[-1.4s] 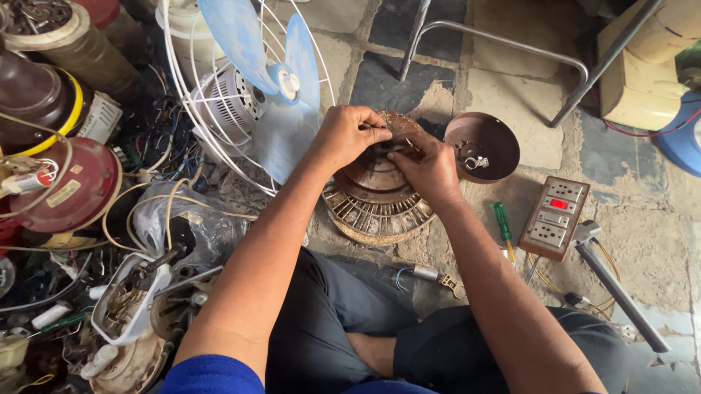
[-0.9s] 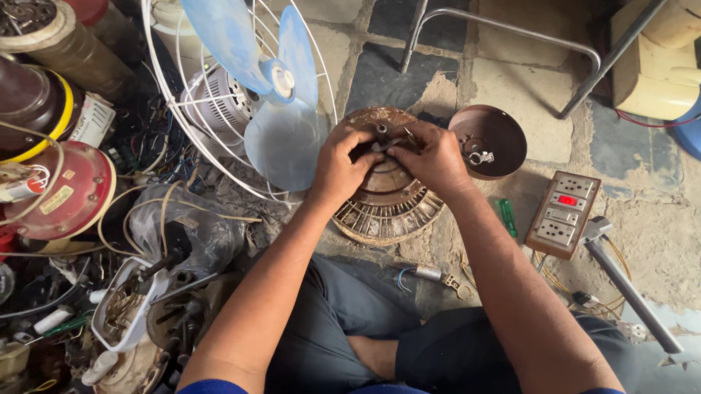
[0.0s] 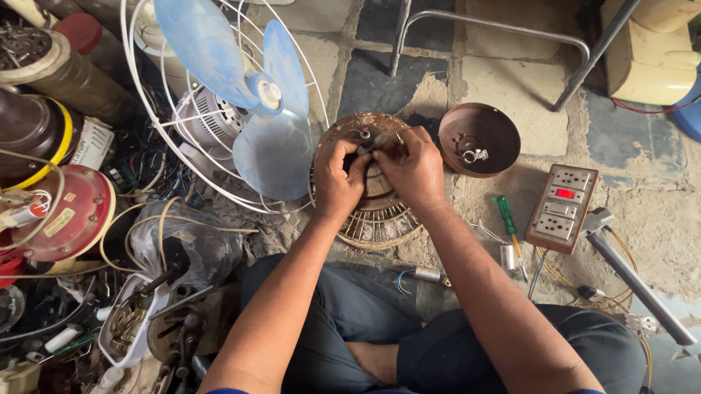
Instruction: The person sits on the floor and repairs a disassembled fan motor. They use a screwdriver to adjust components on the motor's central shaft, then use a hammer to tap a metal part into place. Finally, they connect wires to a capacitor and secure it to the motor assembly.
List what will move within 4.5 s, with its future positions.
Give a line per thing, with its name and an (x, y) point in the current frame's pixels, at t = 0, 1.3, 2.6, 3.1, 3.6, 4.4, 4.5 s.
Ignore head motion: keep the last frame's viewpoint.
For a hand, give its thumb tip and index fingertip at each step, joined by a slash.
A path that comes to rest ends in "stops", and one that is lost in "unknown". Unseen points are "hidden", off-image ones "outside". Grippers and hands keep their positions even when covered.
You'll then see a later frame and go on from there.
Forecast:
yellow-handled screwdriver: (401, 141) (404, 187) (390, 168) (390, 166) (393, 167) stops
right hand: (379, 155)/(394, 140) (397, 191)/(400, 173) (394, 172)/(396, 171) stops

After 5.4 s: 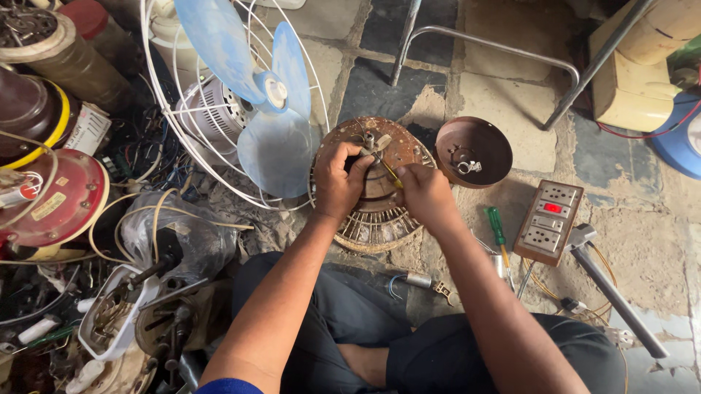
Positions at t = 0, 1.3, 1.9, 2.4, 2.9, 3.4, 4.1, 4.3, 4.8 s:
left hand: (371, 157)/(358, 154) (371, 156)/(357, 152) (372, 155)/(358, 151) (373, 159)/(356, 144) (351, 166)/(394, 133) (357, 155)/(389, 133) (358, 160)/(388, 139) stops

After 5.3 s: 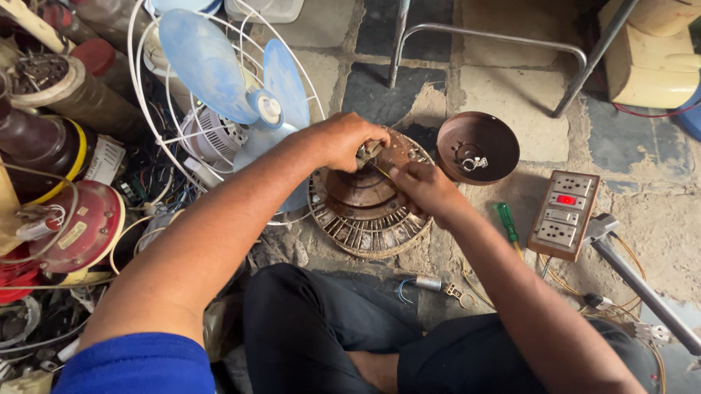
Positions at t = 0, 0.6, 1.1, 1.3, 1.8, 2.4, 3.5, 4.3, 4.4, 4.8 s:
brown round fan motor: (366, 176) (380, 174) (378, 171) (380, 174) (379, 175) (376, 175) stops
yellow-handled screwdriver: (384, 173) (468, 248) (465, 246) (464, 247) (463, 248) (464, 251) (451, 259) stops
left hand: (352, 165)/(386, 146) (361, 142)/(365, 144) (378, 135)/(353, 145) (376, 121)/(353, 131) (362, 150)/(367, 136) (361, 146)/(364, 141) (354, 145)/(363, 139) (361, 150)/(364, 142) stops
right hand: (396, 174)/(395, 189) (469, 251)/(476, 252) (464, 250)/(471, 250) (464, 250)/(471, 251) (463, 251)/(471, 251) (461, 251)/(469, 250) (454, 267)/(454, 259) stops

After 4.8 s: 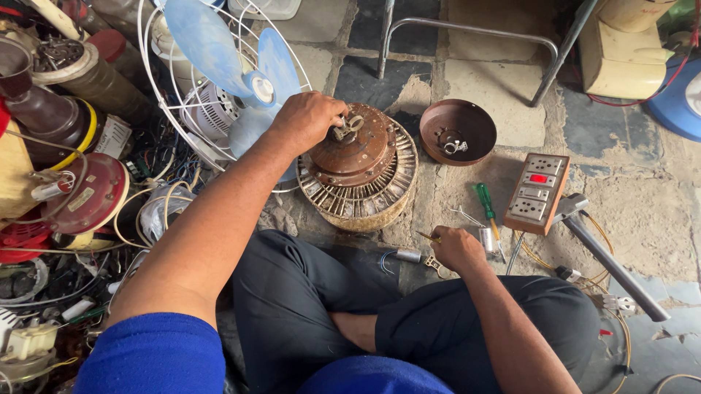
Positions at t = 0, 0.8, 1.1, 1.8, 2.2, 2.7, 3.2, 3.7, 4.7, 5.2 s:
yellow-handled screwdriver: (430, 238) (370, 162) (365, 162) (357, 151) (372, 163) (353, 150) (353, 150) (372, 171) (403, 256) (424, 175)
silver capacitor with blue wires: (409, 256) (409, 256) (409, 256) (409, 256) (409, 256) (409, 256) (409, 256) (409, 256) (407, 258) (409, 177)
left hand: (342, 123)/(343, 115) (346, 142)/(331, 122) (343, 141)/(330, 121) (344, 143)/(333, 118) (344, 143)/(333, 118) (345, 146)/(334, 119) (345, 147)/(335, 121) (342, 147)/(333, 121) (346, 138)/(340, 115) (337, 138)/(334, 117)
right hand: (432, 244)/(434, 237) (367, 168)/(365, 149) (363, 167)/(360, 149) (362, 159)/(362, 152) (370, 154)/(366, 154) (359, 155)/(359, 148) (358, 156)/(357, 144) (366, 153)/(360, 158) (410, 266)/(410, 253) (407, 198)/(407, 173)

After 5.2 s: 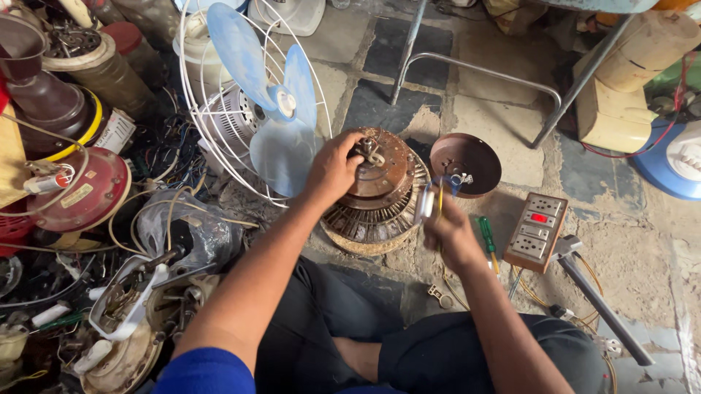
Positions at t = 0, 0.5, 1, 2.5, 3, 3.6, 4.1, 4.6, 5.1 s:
yellow-handled screwdriver: (440, 202) (420, 145) (407, 131) (466, 246) (466, 247) (465, 248) (466, 248) (439, 190) (428, 169)
silver capacitor with blue wires: (426, 204) (379, 149) (372, 151) (388, 145) (386, 141) (378, 146) (385, 138) (389, 150) (361, 166)
left hand: (360, 159)/(359, 138) (372, 169)/(350, 141) (378, 169)/(352, 139) (355, 172)/(362, 153) (357, 140)/(365, 133) (365, 146)/(360, 142) (380, 138)/(352, 141) (377, 145)/(360, 142) (358, 150)/(349, 149)
right hand: (423, 224)/(423, 199) (397, 146)/(410, 141) (387, 152)/(390, 152) (463, 257)/(467, 252) (464, 256)/(468, 251) (463, 257)/(467, 251) (462, 256)/(467, 252) (420, 198)/(424, 191) (407, 158)/(406, 171)

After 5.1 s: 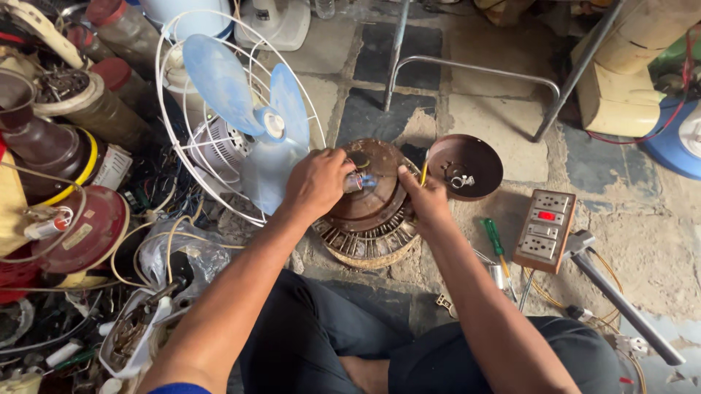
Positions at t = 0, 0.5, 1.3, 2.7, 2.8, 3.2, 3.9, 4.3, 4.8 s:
brown round fan motor: (366, 184) (369, 186) (373, 189) (372, 195) (373, 194) (366, 198) (367, 198) (364, 195) (368, 201)
yellow-handled screwdriver: (424, 175) (402, 144) (394, 146) (381, 149) (375, 150) (362, 151) (362, 151) (367, 145) (351, 131)
silver capacitor with blue wires: (353, 183) (333, 208) (347, 198) (342, 186) (338, 185) (330, 181) (328, 187) (347, 242) hidden
left hand: (349, 164)/(340, 164) (328, 197)/(327, 183) (286, 214)/(303, 247) (324, 204)/(325, 191) (322, 206)/(325, 192) (322, 205)/(322, 197) (323, 194)/(320, 200) (302, 199)/(308, 241) (385, 223)/(336, 181)
right hand: (401, 165)/(401, 179) (379, 154)/(397, 154) (373, 156)/(393, 154) (367, 155)/(386, 154) (363, 156)/(380, 155) (354, 159)/(373, 159) (353, 157)/(375, 160) (356, 154)/(375, 153) (340, 146)/(366, 147)

